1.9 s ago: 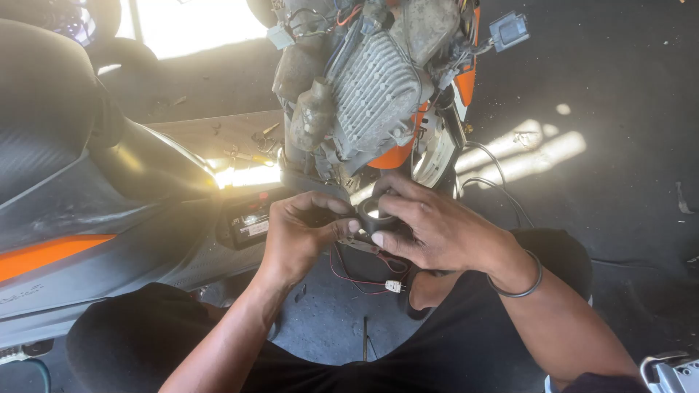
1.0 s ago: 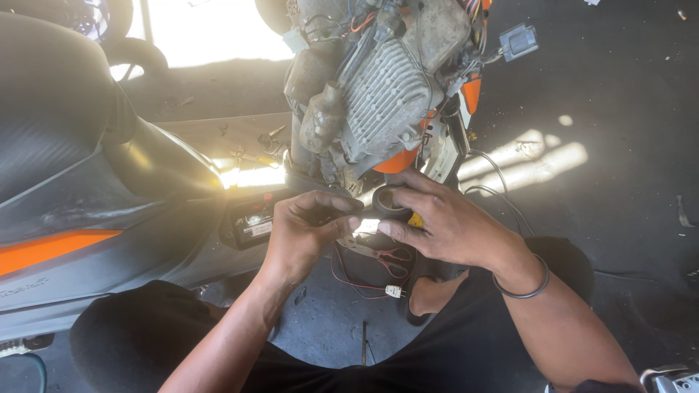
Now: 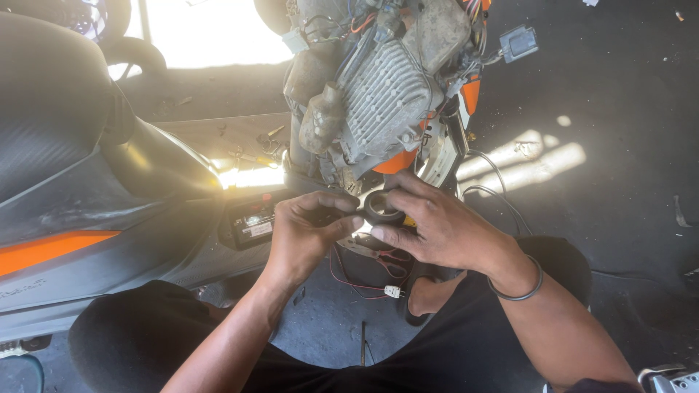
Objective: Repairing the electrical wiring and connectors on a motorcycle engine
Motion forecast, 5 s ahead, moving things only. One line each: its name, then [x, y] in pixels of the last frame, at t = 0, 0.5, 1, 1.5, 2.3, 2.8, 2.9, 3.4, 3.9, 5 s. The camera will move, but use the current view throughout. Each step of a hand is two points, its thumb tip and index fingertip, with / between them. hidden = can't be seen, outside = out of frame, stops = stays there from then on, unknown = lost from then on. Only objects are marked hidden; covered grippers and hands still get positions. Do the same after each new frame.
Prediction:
roll of black electrical tape: [382, 207] [397, 203] [396, 203] [391, 205] [386, 206] [397, 201] [397, 203] [393, 203] [390, 204] [398, 202]
right hand: [369, 232]/[389, 222] [375, 221]/[395, 218] [375, 223]/[397, 219] [375, 225]/[396, 220] [370, 232]/[389, 220] [377, 219]/[395, 217] [376, 220]/[394, 220] [376, 224]/[396, 217] [375, 226]/[394, 217] [380, 219]/[393, 208]

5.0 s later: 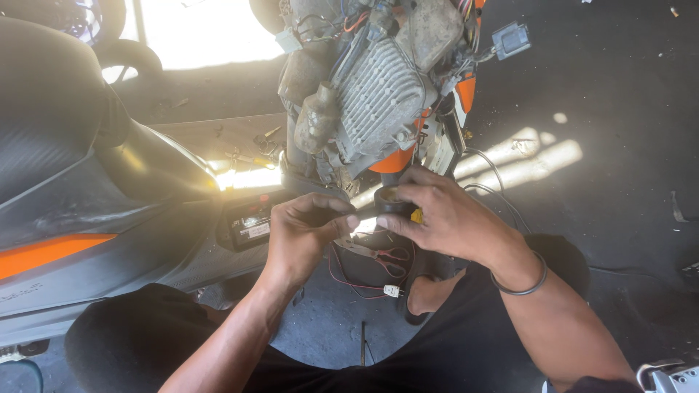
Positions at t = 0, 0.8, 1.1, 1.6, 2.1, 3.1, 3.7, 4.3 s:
roll of black electrical tape: [394, 201] [386, 203] [383, 204] [379, 212] [389, 204] [383, 202] [398, 202] [393, 199]
right hand: [376, 218]/[389, 207] [373, 225]/[389, 215] [373, 225]/[386, 212] [373, 234]/[385, 222] [372, 218]/[385, 217] [368, 223]/[388, 215] [371, 213]/[392, 206] [383, 214]/[391, 211]

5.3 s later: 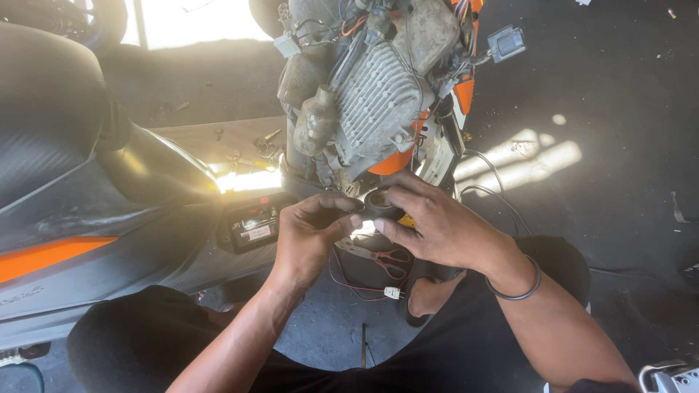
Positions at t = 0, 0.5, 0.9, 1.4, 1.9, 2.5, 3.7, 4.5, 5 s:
left hand: [371, 219]/[360, 207] [367, 216]/[356, 206] [361, 216]/[355, 201] [357, 217]/[348, 204] [362, 218]/[355, 205] [364, 219]/[355, 207] [369, 214]/[361, 204] [355, 212]/[347, 200] [361, 212]/[353, 201]
right hand: [375, 222]/[385, 213] [371, 223]/[384, 214] [371, 235]/[386, 225] [375, 211]/[395, 213] [377, 218]/[392, 212] [375, 214]/[392, 208] [380, 221]/[385, 208] [377, 220]/[392, 212] [373, 218]/[389, 207]

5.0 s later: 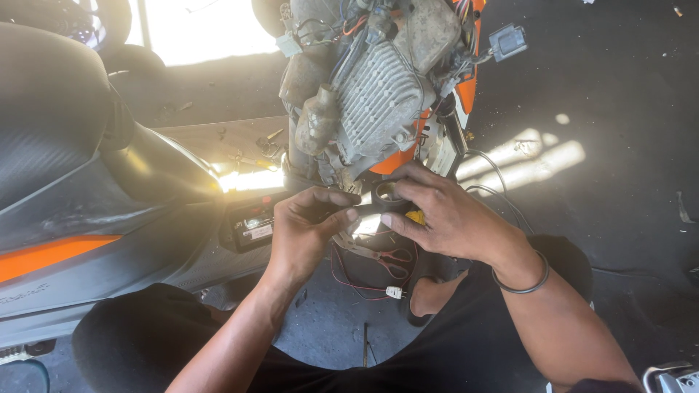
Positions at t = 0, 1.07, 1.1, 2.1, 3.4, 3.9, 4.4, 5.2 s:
right hand: [373, 217]/[390, 206] [372, 222]/[389, 210] [371, 222]/[388, 210] [374, 214]/[392, 209] [377, 210]/[395, 200] [387, 217]/[392, 205] stops

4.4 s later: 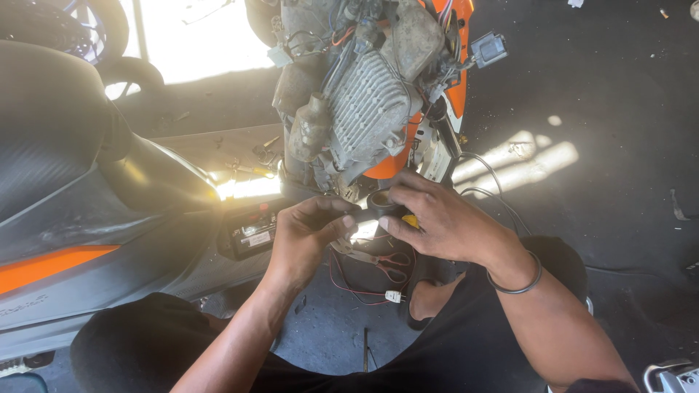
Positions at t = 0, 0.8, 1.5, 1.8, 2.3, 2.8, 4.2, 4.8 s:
right hand: [381, 223]/[388, 213] [379, 225]/[389, 212] [367, 224]/[382, 209] [375, 233]/[384, 219] [378, 222]/[389, 212] [380, 221]/[391, 208] [366, 226]/[384, 210] [380, 213]/[395, 206]

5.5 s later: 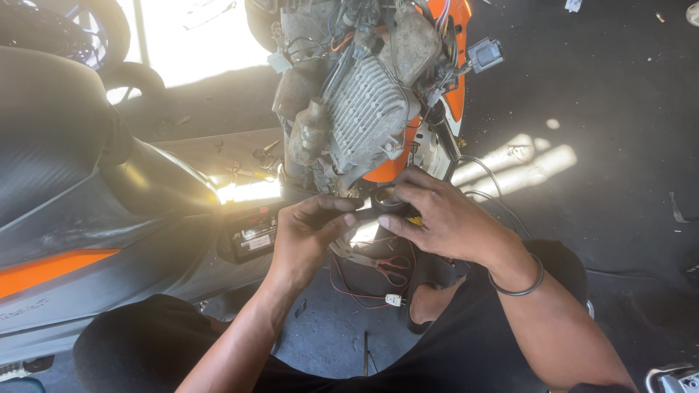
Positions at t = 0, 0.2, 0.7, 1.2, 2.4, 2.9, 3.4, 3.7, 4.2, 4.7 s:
right hand: [373, 221]/[385, 206] [373, 223]/[386, 209] [371, 226]/[384, 212] [378, 227]/[390, 215] [370, 231]/[381, 219] [369, 223]/[383, 224] [375, 225]/[390, 227] [369, 225]/[385, 225] [374, 217]/[388, 207] [369, 219]/[385, 206]

